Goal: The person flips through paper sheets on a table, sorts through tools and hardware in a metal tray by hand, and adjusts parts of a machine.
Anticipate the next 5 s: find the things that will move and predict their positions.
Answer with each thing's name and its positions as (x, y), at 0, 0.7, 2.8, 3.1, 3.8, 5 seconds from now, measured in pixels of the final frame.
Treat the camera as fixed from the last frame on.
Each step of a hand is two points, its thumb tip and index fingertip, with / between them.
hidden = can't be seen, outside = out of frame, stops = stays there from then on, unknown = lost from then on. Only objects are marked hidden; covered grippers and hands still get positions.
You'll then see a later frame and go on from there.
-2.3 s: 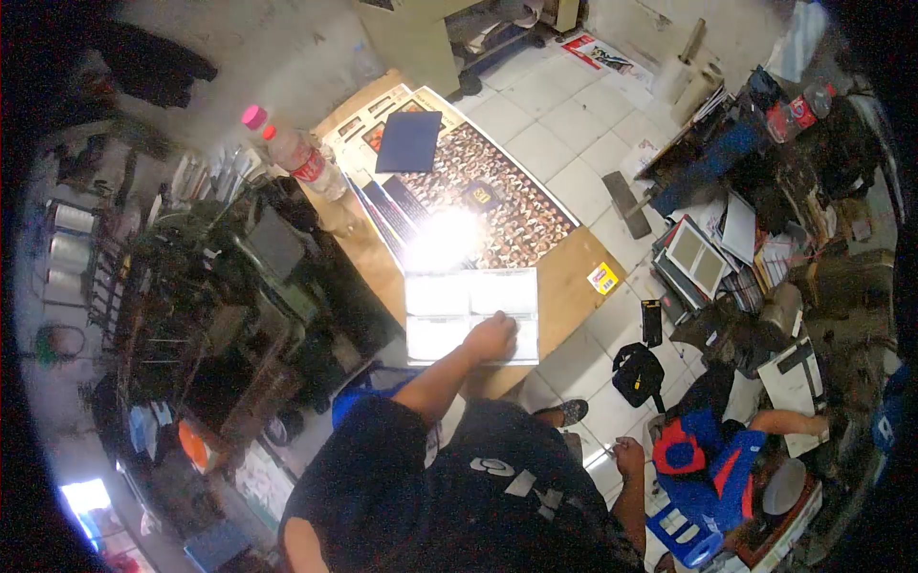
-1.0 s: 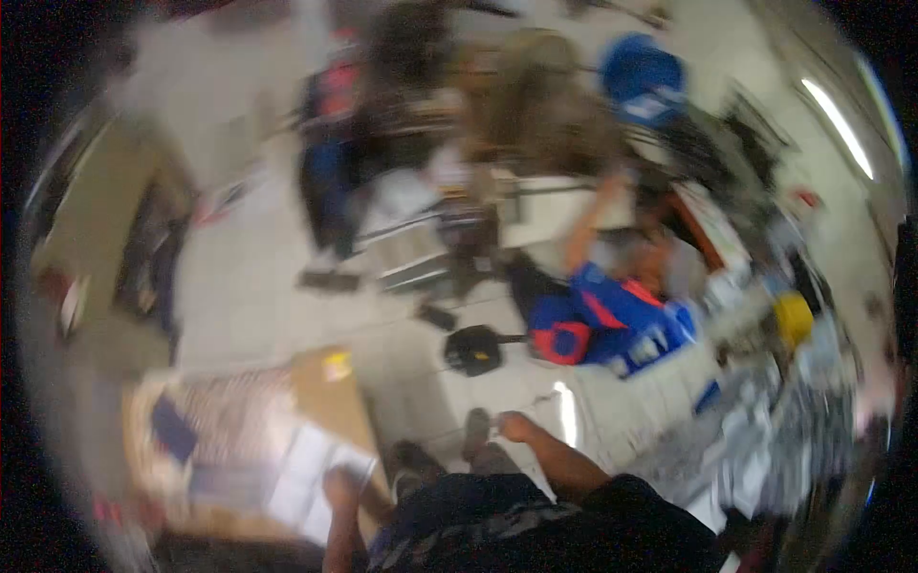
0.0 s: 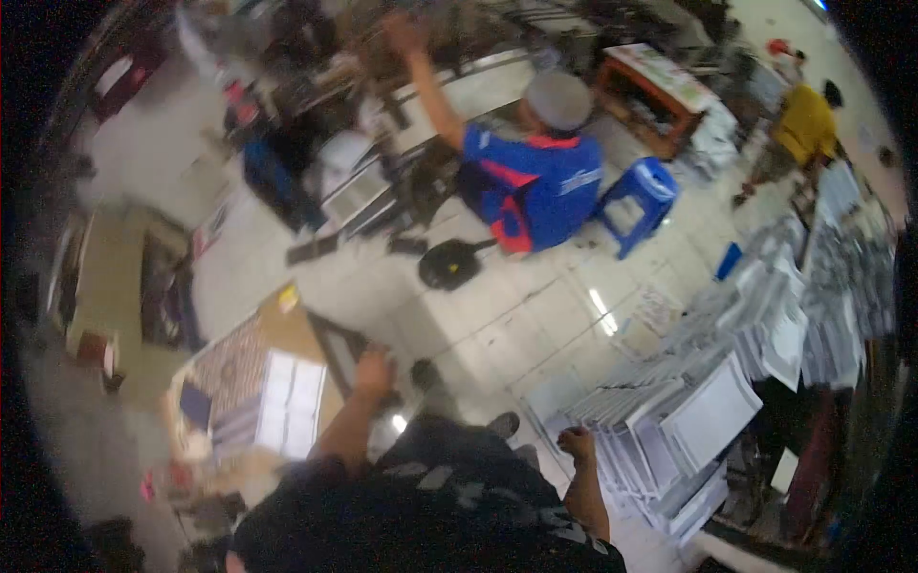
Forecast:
cigarette: hidden (503, 333) hidden hidden outside hidden
left hand: (394, 361)/(388, 348) (401, 365)/(400, 367) unknown
right hand: (562, 433)/(560, 433) (489, 322)/(490, 319) unknown

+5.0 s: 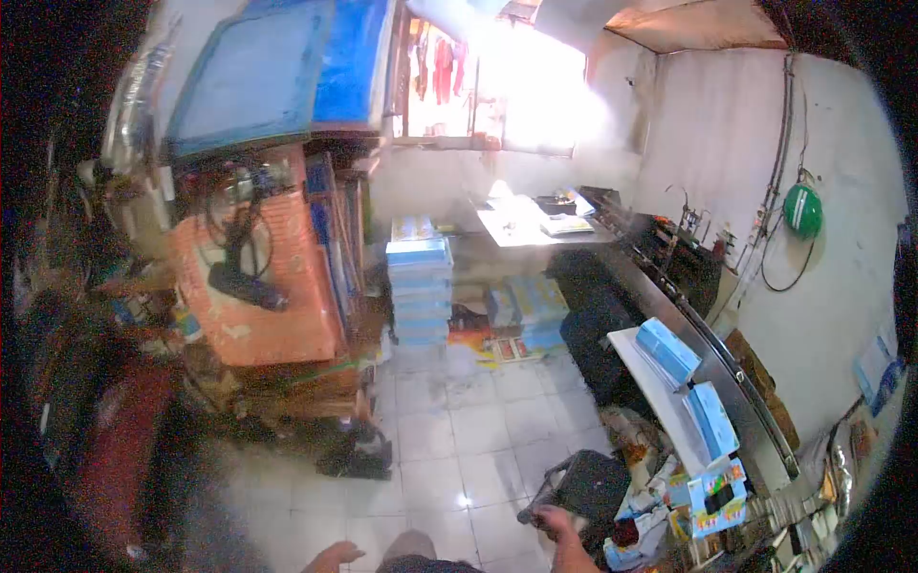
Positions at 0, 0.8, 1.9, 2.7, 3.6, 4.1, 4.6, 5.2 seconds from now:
cigarette: hidden hidden (576, 233) (564, 209) (552, 205) hidden hidden hidden
left hand: (366, 555)/(358, 549) (470, 336)/(462, 337) (576, 228)/(577, 235) (565, 210)/(566, 214) (554, 207)/(555, 209) (548, 209)/(549, 212) (547, 206)/(548, 210) (553, 211)/(555, 213)
right hand: (535, 514)/(535, 515) (572, 395)/(567, 397) (578, 237)/(579, 225) (568, 209)/(566, 203) (556, 204)/(553, 202) (549, 206)/(544, 202) (548, 209)/(545, 204) (555, 207)/(552, 201)

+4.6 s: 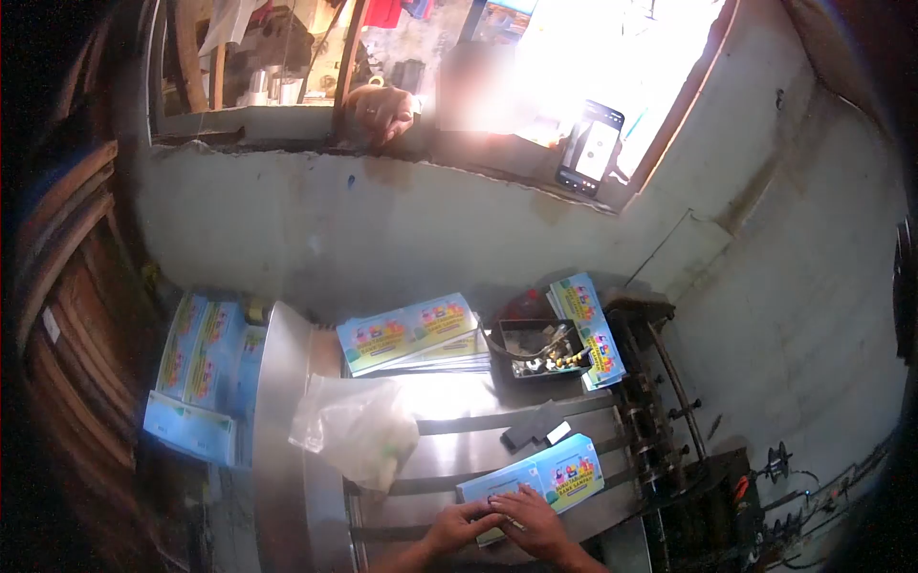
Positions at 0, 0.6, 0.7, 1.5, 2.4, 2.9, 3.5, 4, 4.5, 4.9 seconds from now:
cigarette: hidden hidden hidden hidden (531, 565) (560, 555) (604, 529) (605, 514) hidden hidden
left hand: (498, 518)/(500, 513) (513, 531)/(517, 524) (522, 541)/(524, 532) (514, 562)/(513, 554) (527, 567)/(523, 565) (556, 553)/(549, 553) (597, 531)/(589, 533) (603, 516)/(593, 515) (554, 493)/(549, 491) (454, 478)/(447, 472)
right hand: (499, 523)/(493, 503) (523, 536)/(519, 521) (531, 545)/(530, 531) (523, 567)/(527, 556) outside/(539, 564) (571, 561)/(566, 549) (616, 530)/(609, 522) (609, 522)/(606, 507) (567, 487)/(565, 471) (575, 369)/(575, 361)

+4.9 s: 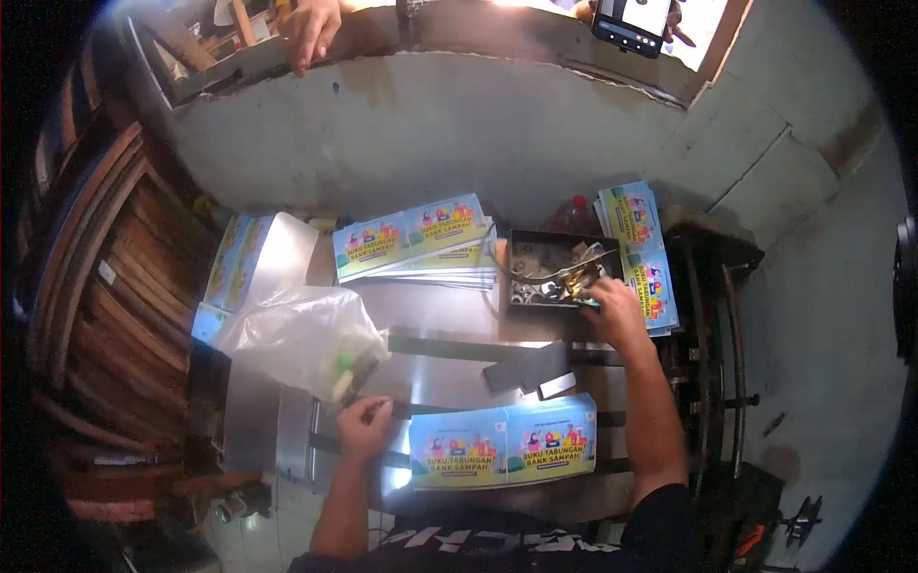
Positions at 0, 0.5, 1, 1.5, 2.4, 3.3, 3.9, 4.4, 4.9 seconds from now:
small clear plastic bag: hidden (576, 270) (570, 264) (578, 250) (609, 239) (568, 246) stops
coiled metal band: (538, 258) (538, 258) (538, 258) (538, 258) (538, 258) (538, 258) (547, 258) (636, 221) (628, 294)
right hand: (590, 308)/(591, 297) (588, 304)/(587, 291) (589, 271)/(586, 257) (588, 247)/(587, 234) (642, 210)/(634, 215) (604, 225)/(611, 224) (553, 270)/(558, 266) (636, 236)/(638, 230) (627, 281)/(636, 279)

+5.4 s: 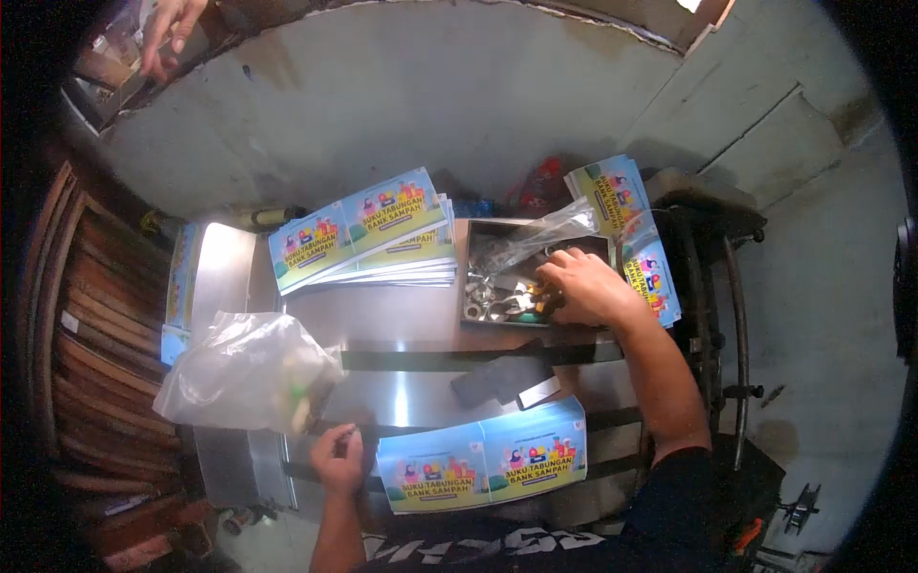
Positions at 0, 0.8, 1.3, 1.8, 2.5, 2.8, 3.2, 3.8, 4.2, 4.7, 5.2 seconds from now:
small clear plastic bag: (542, 235) (542, 235) (542, 235) (542, 235) (542, 235) (542, 235) (530, 221) hidden hidden hidden hidden
green plastic tube: (538, 318) (540, 293) (593, 220) (570, 241) (545, 295) (551, 291) stops
yellow-handled pliers: (536, 291) (536, 255) (542, 257) (542, 257) (542, 257) (542, 257) (542, 257) (542, 257) (527, 284) (529, 278) (530, 271)
right hand: (561, 311)/(546, 274) (562, 297)/(555, 277) (598, 248)/(592, 233) (584, 268)/(580, 244) (551, 280)/(543, 255) (561, 230)/(546, 204) (583, 217)/(568, 196) (594, 229)/(583, 229) (532, 298)/(537, 270) (525, 275)/(539, 253) (562, 230)/(561, 217)

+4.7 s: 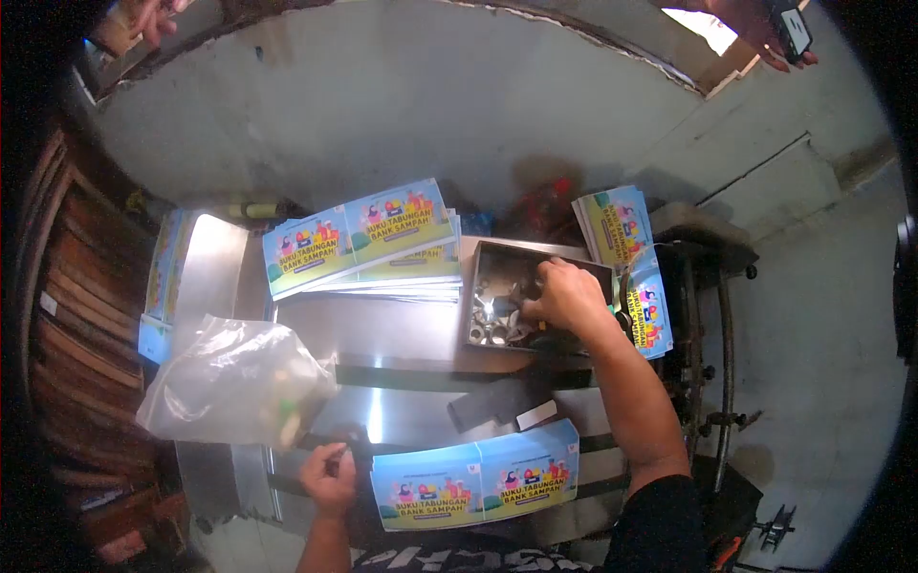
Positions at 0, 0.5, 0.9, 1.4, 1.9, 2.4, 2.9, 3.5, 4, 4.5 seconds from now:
green plastic tube: (566, 323) (566, 323) (566, 323) (560, 323) (554, 323) (550, 329) (556, 286) (550, 304) (553, 303) (601, 235)
yellow-handled pliers: (540, 306) (544, 300) (544, 300) (537, 316) (533, 303) (531, 284) stops
yellow and black striped screwdriver: (571, 297) (571, 297) (571, 297) (558, 305) (545, 312) (552, 283) stops
right hand: (534, 301)/(549, 280) (577, 261)/(577, 248) (578, 258)/(574, 245) (558, 321)/(544, 303) (562, 302)/(556, 295) (565, 324)/(551, 310) (565, 305)/(563, 281) (573, 317)/(577, 289) (581, 321)/(581, 303) (599, 276)/(601, 259)

